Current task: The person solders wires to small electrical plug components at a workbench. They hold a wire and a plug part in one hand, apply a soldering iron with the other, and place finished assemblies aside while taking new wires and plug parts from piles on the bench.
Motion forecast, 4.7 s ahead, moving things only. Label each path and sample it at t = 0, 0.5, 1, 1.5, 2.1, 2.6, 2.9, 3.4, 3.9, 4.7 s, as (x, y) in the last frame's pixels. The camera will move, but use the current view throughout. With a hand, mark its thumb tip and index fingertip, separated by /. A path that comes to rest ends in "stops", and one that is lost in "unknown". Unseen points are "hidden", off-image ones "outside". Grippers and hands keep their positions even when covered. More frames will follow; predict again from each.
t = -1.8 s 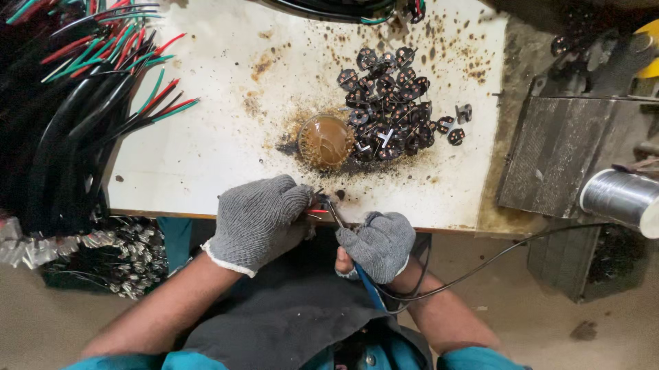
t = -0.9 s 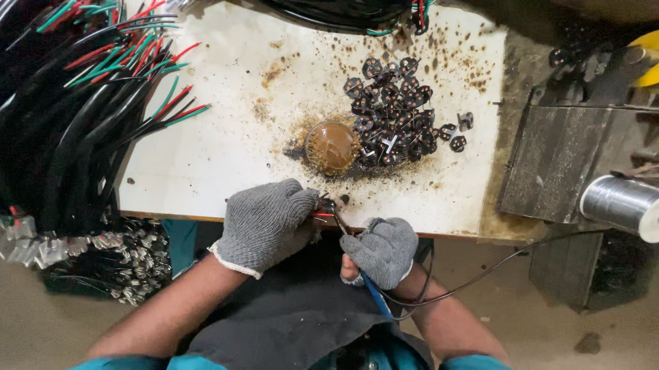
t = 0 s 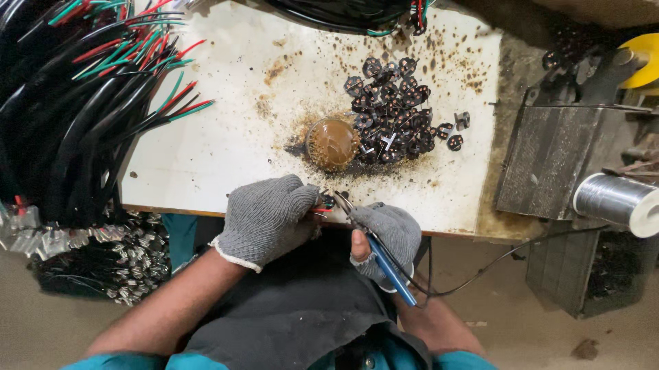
blue-handled soldering iron: (379, 255) (377, 248) (382, 257) (385, 249) (384, 251) (379, 239) (401, 243) (385, 235) (359, 248) (365, 226)
right hand: (353, 231)/(356, 214) (345, 228)/(356, 209) (352, 238)/(359, 221) (358, 229)/(364, 212) (357, 247)/(366, 226) (346, 222)/(354, 211) (362, 220)/(362, 209) (345, 210)/(346, 199) (337, 215)/(340, 212) (315, 217)/(333, 213)

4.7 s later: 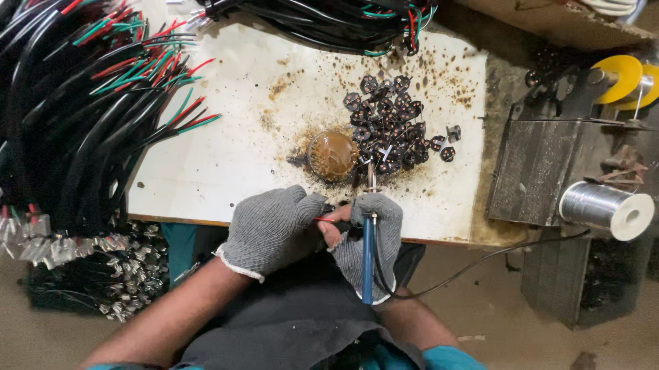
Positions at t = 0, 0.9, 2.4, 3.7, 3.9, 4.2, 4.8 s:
blue-handled soldering iron: (369, 232) (382, 250) (380, 249) (356, 243) (355, 241) (356, 241) (363, 259)
black cable with round plug part: (324, 214) (308, 224) (313, 206) (318, 217) (317, 212) (318, 212) (320, 225)
left hand: (318, 231)/(309, 216) (322, 252)/(315, 247) (309, 244)/(301, 237) (307, 236)/(304, 225) (310, 223)/(306, 216) (312, 224)/(307, 217) (311, 232)/(306, 228)
right hand: (321, 224)/(338, 220) (333, 247)/(359, 234) (343, 215)/(347, 208) (324, 229)/(333, 215) (324, 226)/(330, 209) (323, 225)/(328, 209) (333, 255)/(342, 223)

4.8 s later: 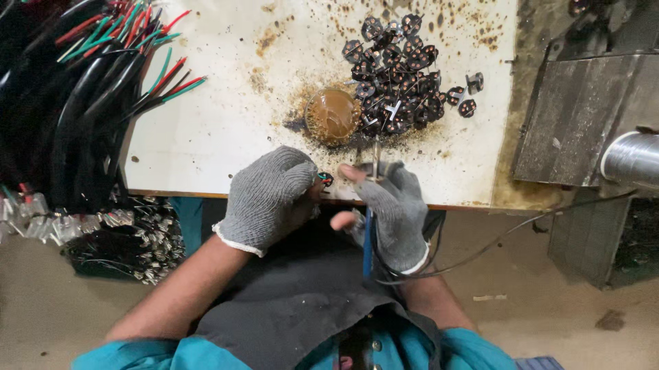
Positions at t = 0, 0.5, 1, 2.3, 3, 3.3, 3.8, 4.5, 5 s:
blue-handled soldering iron: (370, 214) (366, 227) (355, 236) (356, 231) (360, 233) (370, 223) (379, 212) (359, 200) (360, 204)
black cable with round plug part: (323, 180) (317, 168) (315, 164) (312, 161) (313, 169) stops
left hand: (315, 187)/(309, 183) (311, 176)/(305, 169) (310, 178)/(307, 163) (308, 174)/(302, 162) (305, 182)/(300, 169) (303, 191)/(298, 176) (307, 183)/(300, 182) (304, 185)/(296, 177) (303, 186)/(295, 178)
right hand: (337, 210)/(346, 177) (344, 216)/(349, 202) (336, 218)/(335, 204) (336, 215)/(334, 202) (339, 215)/(342, 203) (344, 205)/(357, 199) (352, 215)/(363, 199) (331, 185)/(322, 174) (331, 184)/(326, 171)

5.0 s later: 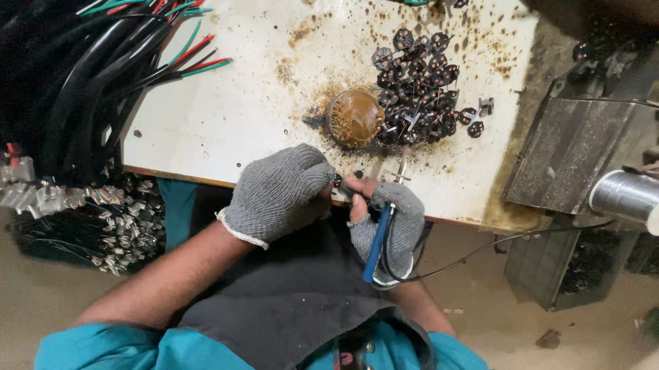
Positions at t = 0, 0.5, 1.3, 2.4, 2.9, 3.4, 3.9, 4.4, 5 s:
blue-handled soldering iron: (385, 219) (379, 218) (363, 228) (369, 217) (367, 214) (360, 215) (359, 219) (442, 235) (475, 195)
black cable with round plug part: (336, 182) (335, 179) (335, 180) (332, 183) (330, 182) (330, 182) (330, 187) (335, 176) (288, 199)
round black plug part: (475, 129) (475, 129) (475, 129) (475, 129) (475, 129) (475, 129) (475, 129) (475, 129) (432, 169)
left hand: (326, 194)/(319, 185) (324, 191)/(319, 183) (326, 196)/(318, 186) (322, 200)/(318, 184) (322, 198)/(320, 184) (323, 196)/(319, 181) (323, 200)/(318, 186) (321, 194)/(321, 179) (259, 221)/(262, 205)
right hand: (357, 195)/(353, 182) (353, 197)/(348, 182) (350, 200)/(343, 184) (336, 208)/(345, 161) (336, 207)/(341, 162) (328, 212)/(349, 192) (326, 217)/(341, 171) (400, 213)/(451, 204) (434, 160)/(458, 154)

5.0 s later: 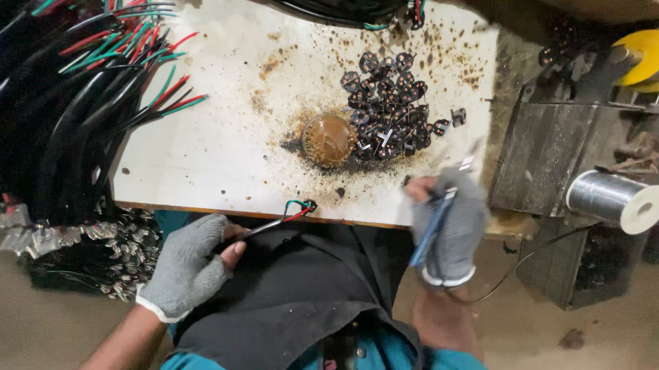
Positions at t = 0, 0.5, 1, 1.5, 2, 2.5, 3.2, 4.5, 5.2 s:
blue-handled soldering iron: (443, 209) (392, 202) (371, 219) (352, 237) (388, 244) (377, 240) (384, 237) (396, 254) (385, 253)
round black plug part: (409, 183) (371, 186) (338, 189) (318, 204) (315, 199) stops
black cable with colored wires: hidden hidden hidden hidden (318, 241) (319, 232) (301, 225) (330, 248) (314, 228)
black cable with colored wires: hidden hidden hidden hidden (90, 134) (177, 137) stops
left hand: (244, 246)/(245, 230) (386, 259)/(390, 241) (117, 155)/(81, 131) (104, 179)/(81, 165) (281, 263)/(280, 251) (299, 243)/(299, 234) (244, 228)/(228, 208) (314, 260)/(329, 229) (313, 236)/(314, 230)
right hand: (402, 177)/(424, 171) (361, 222)/(361, 207) (335, 203)/(348, 203) (322, 214)/(334, 217) (332, 234)/(338, 230) (328, 232)/(331, 225) (335, 226)/(380, 221) (335, 249)/(346, 241) (327, 245)/(336, 239)

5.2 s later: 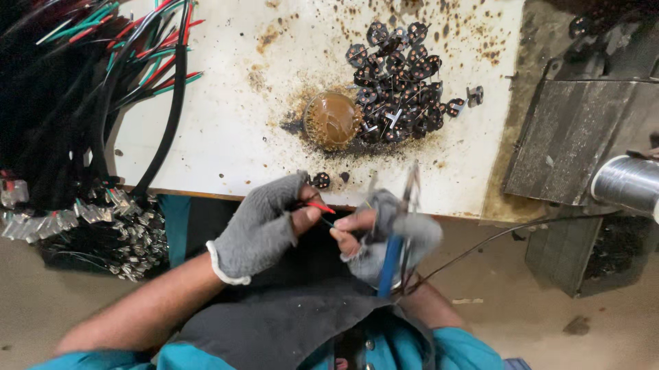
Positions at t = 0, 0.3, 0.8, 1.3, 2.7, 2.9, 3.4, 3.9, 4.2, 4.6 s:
blue-handled soldering iron: (396, 236) (397, 216) (386, 228) (370, 193) (366, 243) (363, 242) (353, 250) (364, 249) (360, 248) (352, 249)
black cable with colored wires: (321, 209) (325, 216) (319, 214) (290, 116) (309, 183) stops
left hand: (320, 217)/(321, 211) (319, 222)/(318, 210) (311, 221)/(312, 209) (308, 127)/(289, 117) (305, 199)/(299, 184) (306, 194)/(298, 183) (305, 194)/(296, 181) (303, 194)/(293, 187) (309, 196)/(295, 183) (309, 191)/(297, 182)
right hand: (335, 228)/(345, 221) (343, 218)/(351, 214) (335, 213)/(343, 210) (341, 172)/(345, 167) (343, 225)/(341, 212) (342, 226)/(339, 212) (338, 230)/(331, 218) (344, 232)/(342, 216) (339, 232)/(337, 218) (334, 232)/(329, 219)

